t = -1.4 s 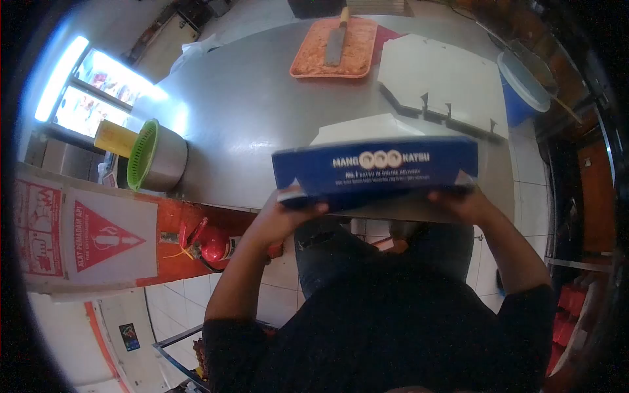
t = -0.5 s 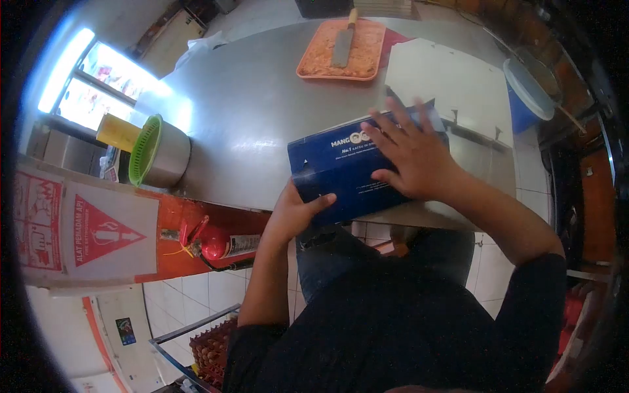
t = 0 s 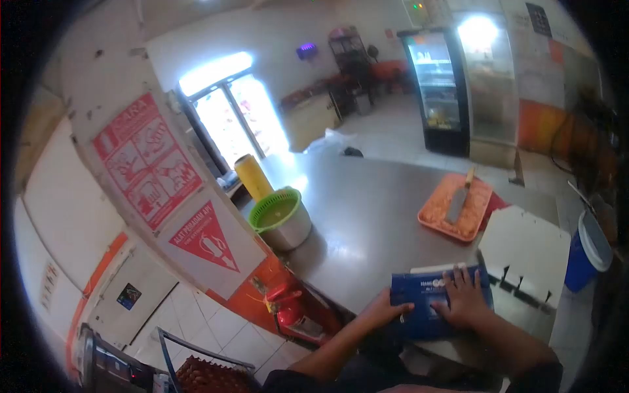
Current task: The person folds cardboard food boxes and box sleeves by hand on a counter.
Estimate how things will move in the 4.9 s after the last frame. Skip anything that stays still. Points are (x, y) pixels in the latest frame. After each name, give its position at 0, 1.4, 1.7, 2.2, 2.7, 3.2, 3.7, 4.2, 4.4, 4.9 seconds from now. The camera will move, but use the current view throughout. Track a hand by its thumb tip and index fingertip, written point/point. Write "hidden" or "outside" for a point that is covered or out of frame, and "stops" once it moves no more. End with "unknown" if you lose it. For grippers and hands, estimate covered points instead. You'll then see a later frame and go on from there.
stack of blue and white cardboard box blanks: (440, 300) (431, 319) (431, 318) (452, 276) (459, 285) (464, 281) (460, 279) (437, 320) (441, 318) (439, 315)
left hand: (416, 307)/(407, 292) (425, 370)/(427, 342) (387, 285)/(374, 280) (388, 282)/(385, 268) (397, 291)/(395, 273) (401, 293)/(398, 283) (401, 289)/(397, 282) (395, 295)/(394, 291) (393, 294)/(392, 287) (395, 290)/(388, 282)
right hand: (435, 305)/(450, 275) (473, 320)/(485, 304) (478, 325)/(488, 305) (509, 305)/(519, 283) (500, 306)/(504, 296) (505, 300)/(508, 291) (500, 298)/(505, 289) (485, 309)/(501, 297) (488, 315)/(506, 295) (446, 372)/(450, 349)

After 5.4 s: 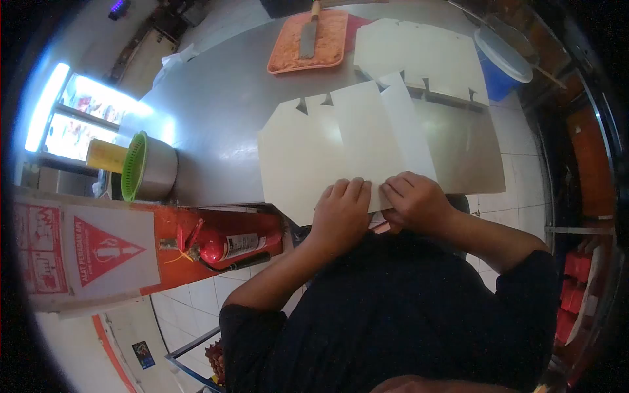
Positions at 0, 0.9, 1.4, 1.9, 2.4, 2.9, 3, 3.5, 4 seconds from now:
stack of blue and white cardboard box blanks: (346, 152) (347, 151) (344, 146) (343, 141) (342, 142) (341, 142) (342, 139) (344, 137) (343, 133)
left hand: (369, 211)/(365, 185) (370, 204)/(364, 187) (360, 188)/(355, 186) (361, 184)/(350, 177) (347, 212)/(344, 186) (357, 187)/(350, 180) (355, 182)/(347, 170) (360, 174)/(350, 164) (348, 148)/(339, 147)
right hand: (396, 211)/(389, 188) (395, 202)/(393, 186) (394, 185)/(397, 178) (387, 183)/(399, 170) (379, 207)/(383, 182) (382, 185)/(388, 173) (381, 181)/(386, 168) (374, 174)/(377, 162) (377, 170)/(375, 138)

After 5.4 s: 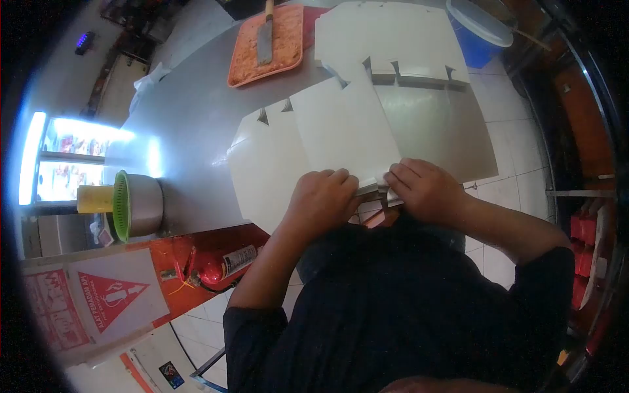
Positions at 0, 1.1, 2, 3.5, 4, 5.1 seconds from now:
stack of blue and white cardboard box blanks: (319, 149) (313, 150) (304, 158) (338, 170) (332, 164) (324, 147)
left hand: (352, 197)/(342, 193) (360, 159)/(357, 131) (350, 211)/(349, 197) (346, 240)/(337, 216) (330, 225)/(325, 222) (311, 193)/(308, 188)
right hand: (402, 192)/(393, 177) (386, 162)/(377, 121) (390, 215)/(377, 195) (367, 241)/(363, 216) (358, 232)/(357, 212) (328, 197)/(334, 181)

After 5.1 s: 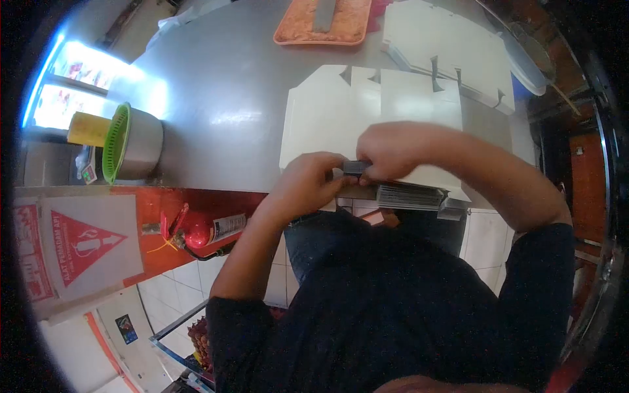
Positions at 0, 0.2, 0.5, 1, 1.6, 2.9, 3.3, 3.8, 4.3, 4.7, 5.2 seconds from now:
stack of blue and white cardboard box blanks: (374, 133) (372, 131) (371, 133) (367, 137) (374, 137) (347, 184) (403, 104) (411, 99) (410, 97) (398, 93) (410, 93)
left hand: (345, 176)/(341, 170) (354, 168)/(347, 163) (350, 164)/(341, 160) (338, 151)/(325, 145) (320, 184)/(336, 173) (278, 199)/(284, 192) (300, 159)/(292, 138) (326, 121)/(322, 105) (330, 127)/(325, 116) (314, 118)/(309, 107) (328, 119)/(322, 109)
right hand: (368, 186)/(374, 171) (364, 177)/(377, 166) (364, 180)/(365, 163) (368, 168)/(365, 143) (435, 119)/(444, 100) (423, 154)/(435, 140) (511, 123)/(523, 98) (495, 126)/(490, 113) (487, 125)/(481, 115) (492, 129)/(480, 116) (490, 131)/(483, 120)

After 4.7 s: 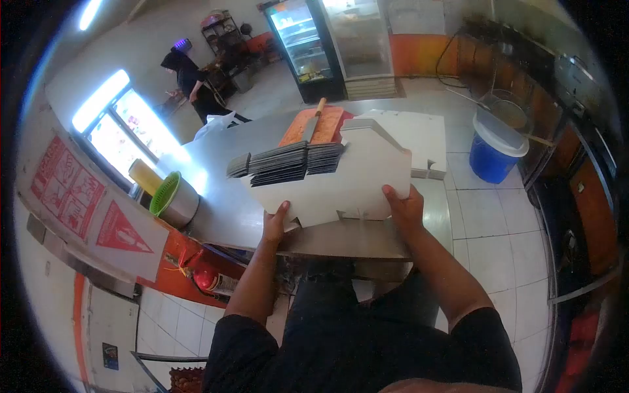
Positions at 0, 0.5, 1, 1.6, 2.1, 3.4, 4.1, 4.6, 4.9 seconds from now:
stack of blue and white cardboard box blanks: (329, 182) (334, 180) (354, 189) (350, 201) (341, 213) (341, 224) (346, 222) (343, 220) (351, 224)
left hand: (286, 203)/(286, 198) (290, 201)/(291, 197) (310, 213)/(308, 208) (308, 228)/(305, 224) (307, 235)/(308, 239) (306, 242)/(293, 213) (304, 230)/(290, 204) (319, 257)/(312, 224) (301, 210)/(304, 211)
right hand: (385, 186)/(388, 183) (390, 190)/(398, 187) (414, 197)/(426, 195) (411, 195)/(420, 202) (335, 264)/(332, 242) (390, 214)/(401, 192) (387, 225)/(394, 198) (351, 249)/(359, 224) (407, 200)/(424, 196)

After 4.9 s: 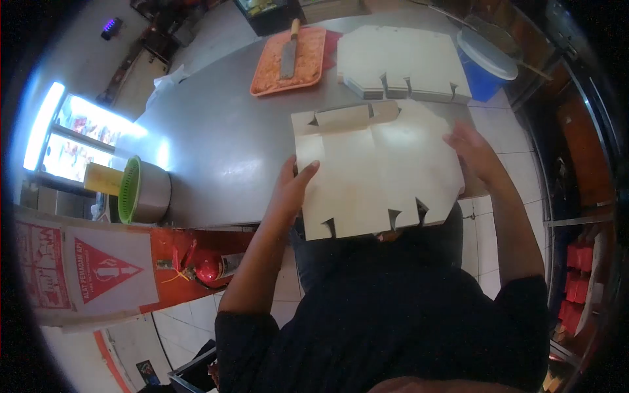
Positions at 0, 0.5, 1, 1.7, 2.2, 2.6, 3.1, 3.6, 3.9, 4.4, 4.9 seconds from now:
stack of blue and white cardboard box blanks: (378, 167) (373, 167) (378, 107) (378, 143) (380, 150) (380, 145) (379, 147) (379, 148) (377, 147) (382, 144) (386, 145)
left hand: (313, 162)/(312, 159) (312, 168)/(303, 154) (309, 127)/(305, 119) (329, 133)/(325, 139) (332, 145)/(325, 155) (369, 214)/(364, 183) (359, 209)/(354, 198) (356, 183)/(343, 178) (345, 169)/(338, 166) (367, 159)/(363, 143) (375, 192)/(372, 188)
right hand: (446, 135)/(454, 126) (463, 119)/(460, 123) (469, 96)/(459, 94) (426, 160)/(433, 131) (391, 214)/(381, 189) (385, 211)/(381, 193) (388, 209)/(383, 193) (379, 182)/(384, 170) (378, 175)/(378, 161) (379, 163)/(373, 130) (418, 201)/(410, 183)

